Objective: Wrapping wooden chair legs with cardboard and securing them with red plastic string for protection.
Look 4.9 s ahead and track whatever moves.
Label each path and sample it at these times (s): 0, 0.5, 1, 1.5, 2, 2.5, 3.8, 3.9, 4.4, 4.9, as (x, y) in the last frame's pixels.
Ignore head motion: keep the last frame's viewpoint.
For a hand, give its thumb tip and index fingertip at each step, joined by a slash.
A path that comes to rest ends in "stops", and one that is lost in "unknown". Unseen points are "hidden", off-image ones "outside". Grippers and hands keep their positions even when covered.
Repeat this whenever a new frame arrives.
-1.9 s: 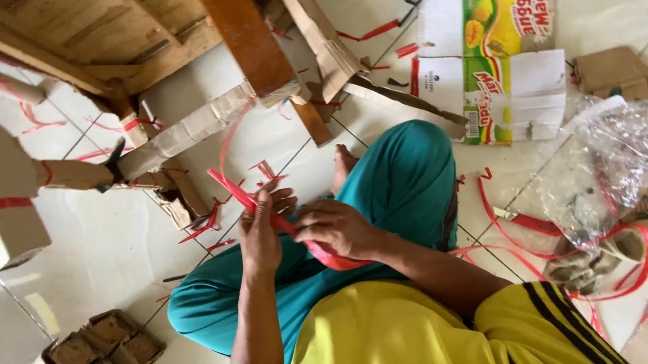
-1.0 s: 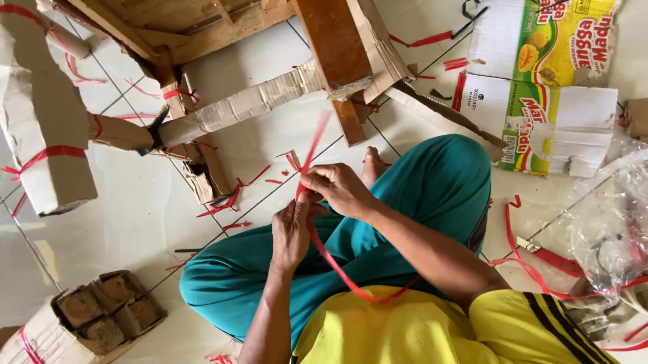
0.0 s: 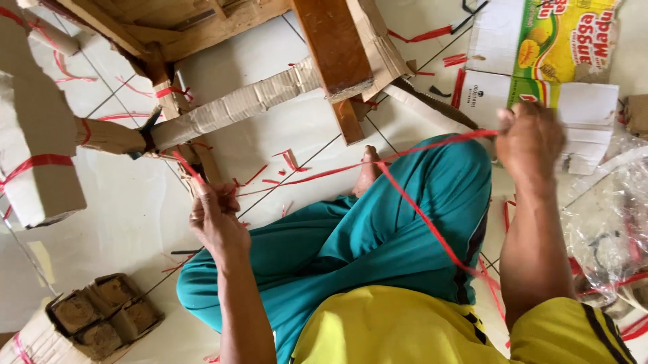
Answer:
red plastic string: (380, 165) (411, 173) (393, 166) (394, 162) (323, 153) (349, 175) (328, 167) (329, 168) (328, 164) (318, 166)
left hand: (202, 187)/(222, 190) (315, 150)/(324, 156) (290, 67)/(283, 86) (290, 56)/(287, 72) (311, 125)/(316, 124) (329, 139)/(329, 140) (302, 123)/(302, 124) (306, 126)/(306, 128) (309, 111)/(306, 103) (264, 94)/(260, 101)
right hand: (508, 114)/(512, 115) (324, 179)/(324, 178) (315, 126)/(313, 130) (319, 126)/(316, 126) (323, 164)/(319, 173) (331, 114)/(327, 123) (329, 127)/(321, 125) (324, 130)/(317, 128) (340, 110)/(335, 118) (330, 125)/(326, 140)

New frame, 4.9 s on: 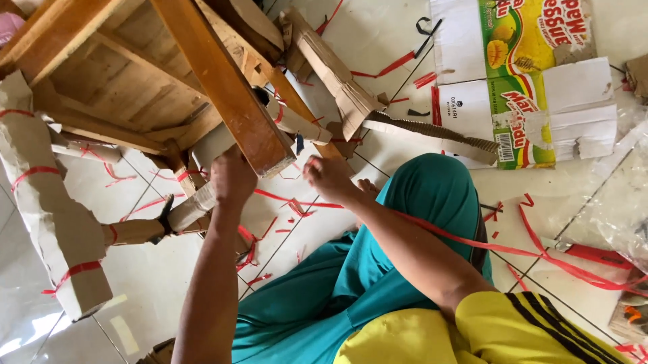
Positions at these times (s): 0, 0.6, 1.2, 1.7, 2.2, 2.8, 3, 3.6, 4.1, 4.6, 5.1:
red plastic string: (309, 204) (309, 206) (299, 215) (307, 225) (297, 208) (301, 204) (299, 208) (306, 226) (274, 243) (351, 203) (308, 228)
left hand: (247, 156)/(247, 162) (254, 132)/(267, 137) (244, 153)/(249, 159) (281, 172)/(291, 181) (278, 173)/(290, 187) (277, 166)/(289, 179) (275, 168)/(286, 177) (284, 181)/(286, 184) (245, 201)/(255, 204) (306, 203)/(302, 199) (325, 290)/(311, 278)
right hand: (307, 166)/(308, 180) (291, 154)/(287, 174) (297, 175)/(297, 184) (290, 173)/(299, 175) (290, 169)/(295, 174) (298, 173)/(301, 179) (293, 174)/(297, 176) (274, 163)/(274, 162) (249, 181)/(251, 186) (436, 204)/(419, 200) (380, 193)/(373, 171)

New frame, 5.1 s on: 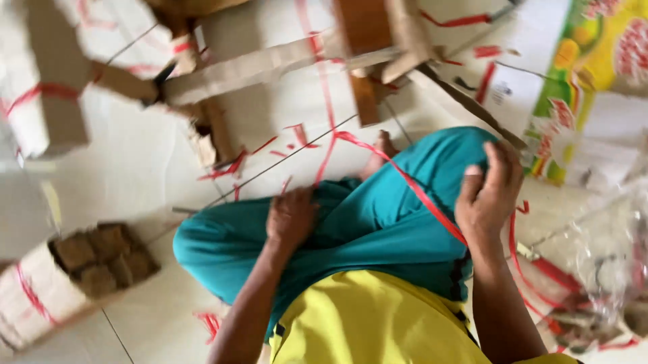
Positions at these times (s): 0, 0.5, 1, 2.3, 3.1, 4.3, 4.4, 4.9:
red plastic string: (364, 147) (344, 148) (361, 152) (373, 202) (385, 138) (347, 154) stops
red utility knife: (552, 271) (552, 271) (552, 271) (557, 289) (545, 181) hidden hidden hidden
left hand: (315, 207)/(310, 188) (297, 210)/(300, 202) (334, 188)/(320, 159) (360, 159)/(358, 144) (376, 30)/(382, 42) (298, 99)/(306, 97) (294, 98)/(303, 95) (302, 96)/(312, 96)
right hand: (472, 166)/(484, 140) (337, 187)/(341, 179) (351, 209)/(357, 205) (566, 314)/(584, 318) (528, 189)/(536, 169) (561, 165)/(570, 157) (557, 178)/(570, 173) (328, 136)/(318, 80)

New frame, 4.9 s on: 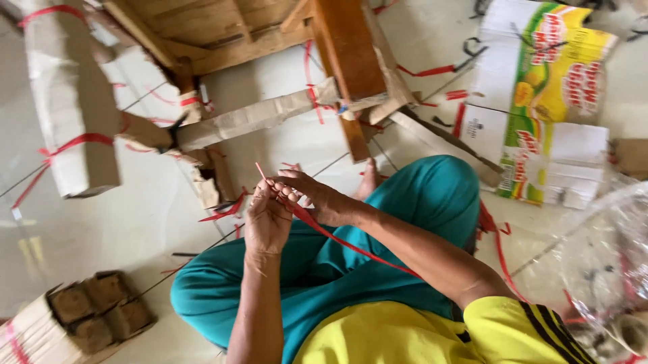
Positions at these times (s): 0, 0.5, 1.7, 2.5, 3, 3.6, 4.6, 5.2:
red plastic string: (314, 222) (312, 205) (306, 173) (314, 180) (287, 227) (276, 218) (276, 215) (270, 217)
left hand: (261, 185)/(269, 183) (208, 203)/(215, 208) (231, 111)/(234, 111) (219, 131)/(229, 139) (256, 168)/(258, 172) (240, 166)/(242, 162) (235, 161)/(223, 151) (235, 159)/(240, 166)
right hand: (291, 211)/(271, 170) (366, 188)/(357, 179) (266, 142)/(257, 148) (246, 180)/(240, 186) (273, 170)/(269, 178) (244, 157)/(234, 151) (239, 150)/(236, 148) (253, 157)/(251, 168)

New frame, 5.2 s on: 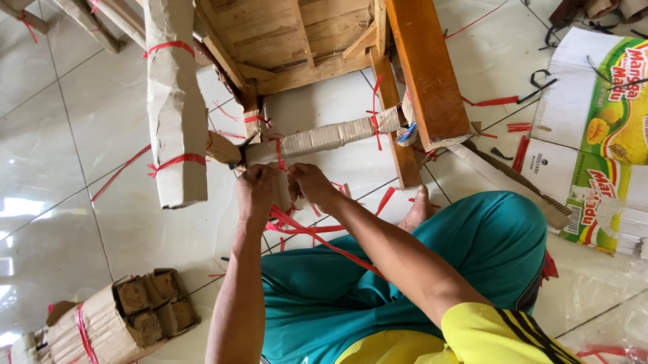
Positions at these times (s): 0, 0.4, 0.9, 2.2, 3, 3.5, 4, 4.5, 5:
red plastic string: (304, 230) (308, 223) (306, 224) (317, 236) (312, 235) (310, 239) (310, 241) (345, 239) (336, 239)
left hand: (275, 171)/(279, 178) (263, 150)/(269, 157) (264, 148)/(274, 151) (286, 186)/(292, 185) (276, 182)/(283, 193) (274, 187)/(283, 192) (277, 178)/(278, 191) (280, 184)/(282, 171) (280, 172)/(290, 182)
right hand: (292, 170)/(288, 181) (292, 170)/(293, 171) (295, 173)/(285, 165) (288, 177)/(291, 174) (292, 184)/(276, 172) (290, 185)/(286, 184) (279, 155)/(294, 161) (296, 205)/(294, 205) (415, 222)/(406, 218)

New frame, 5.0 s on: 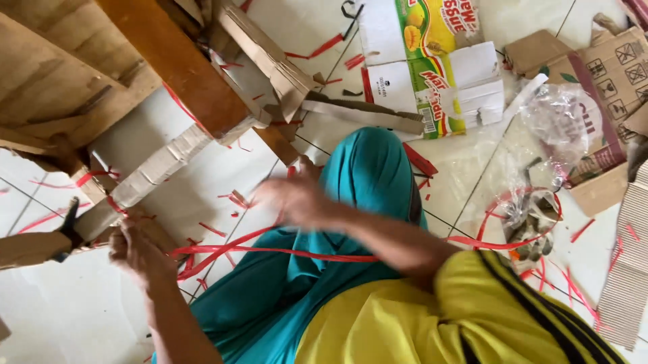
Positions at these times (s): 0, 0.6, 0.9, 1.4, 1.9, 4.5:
red plastic string: (228, 248) (224, 253) (219, 267) (215, 281) (213, 281) (240, 297)
red utility knife: (418, 160) (410, 151) (451, 141) (161, 232) (122, 235) hidden
wooden chair partly wrapped in cardboard: (106, 116) (106, 116) (106, 116) (106, 116) (106, 116) (77, 108)
left hand: (124, 219)/(140, 223) (132, 227)/(141, 242) (126, 234)/(136, 242) (130, 235)/(136, 243) (132, 237)/(136, 241) outside
right hand: (264, 198)/(254, 199) (416, 165)/(414, 156) (448, 147)/(447, 147) (189, 224)/(181, 214) (161, 220)/(148, 215) unknown

